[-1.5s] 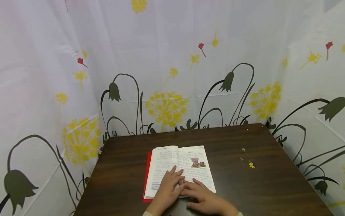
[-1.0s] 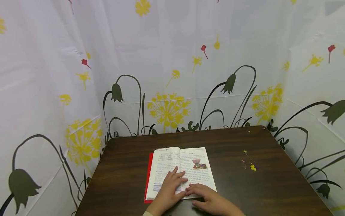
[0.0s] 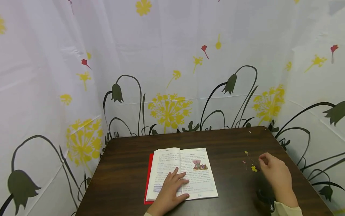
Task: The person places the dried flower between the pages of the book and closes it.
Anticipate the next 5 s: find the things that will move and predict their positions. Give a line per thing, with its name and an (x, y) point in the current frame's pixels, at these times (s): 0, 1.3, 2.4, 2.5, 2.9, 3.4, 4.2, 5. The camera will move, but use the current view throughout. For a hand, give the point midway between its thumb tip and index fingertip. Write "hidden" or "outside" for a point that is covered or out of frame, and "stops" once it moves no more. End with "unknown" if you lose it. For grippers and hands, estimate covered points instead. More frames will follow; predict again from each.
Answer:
yellow and purple dried pansy: (254, 168) (253, 166) (207, 167) (200, 168) (187, 166) (184, 171) stops
left hand: (182, 187) (183, 187) (180, 182) (180, 182) (179, 182) (176, 179) stops
right hand: (249, 158) (247, 167) (201, 168) (194, 168) (180, 166) (180, 167) (187, 173) (197, 183)

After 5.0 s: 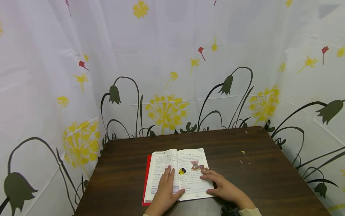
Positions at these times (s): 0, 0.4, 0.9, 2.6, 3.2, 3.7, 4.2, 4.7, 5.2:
left hand: (174, 178) (173, 178) (173, 178) (165, 175) (153, 177) (177, 183) stops
right hand: (195, 183) (194, 183) (195, 172) (176, 194) (175, 197) (177, 198) (178, 198) (184, 189) (231, 161)

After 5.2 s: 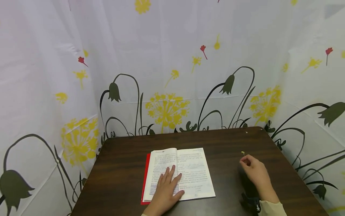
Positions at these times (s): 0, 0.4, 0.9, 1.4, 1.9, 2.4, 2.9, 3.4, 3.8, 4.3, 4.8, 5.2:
long-stemmed yellow dried flower: (243, 153) (243, 153) (245, 156) (245, 156) (246, 159) (249, 157) (241, 150) (191, 152) (184, 162) (181, 166) stops
right hand: (231, 161) (244, 161) (242, 161) (240, 161) (243, 164) (245, 162) (234, 156) (186, 160) (179, 166) (179, 168) (183, 174) (195, 185)

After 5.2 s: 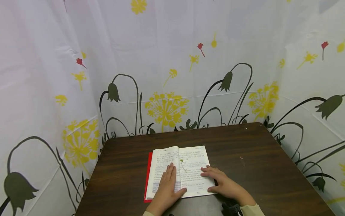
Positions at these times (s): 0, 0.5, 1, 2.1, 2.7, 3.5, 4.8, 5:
left hand: (174, 176) (174, 176) (174, 176) (169, 171) (168, 172) (176, 178) unknown
right hand: (196, 182) (197, 180) (199, 164) (181, 179) (175, 192) (189, 181) (241, 162) (237, 163)

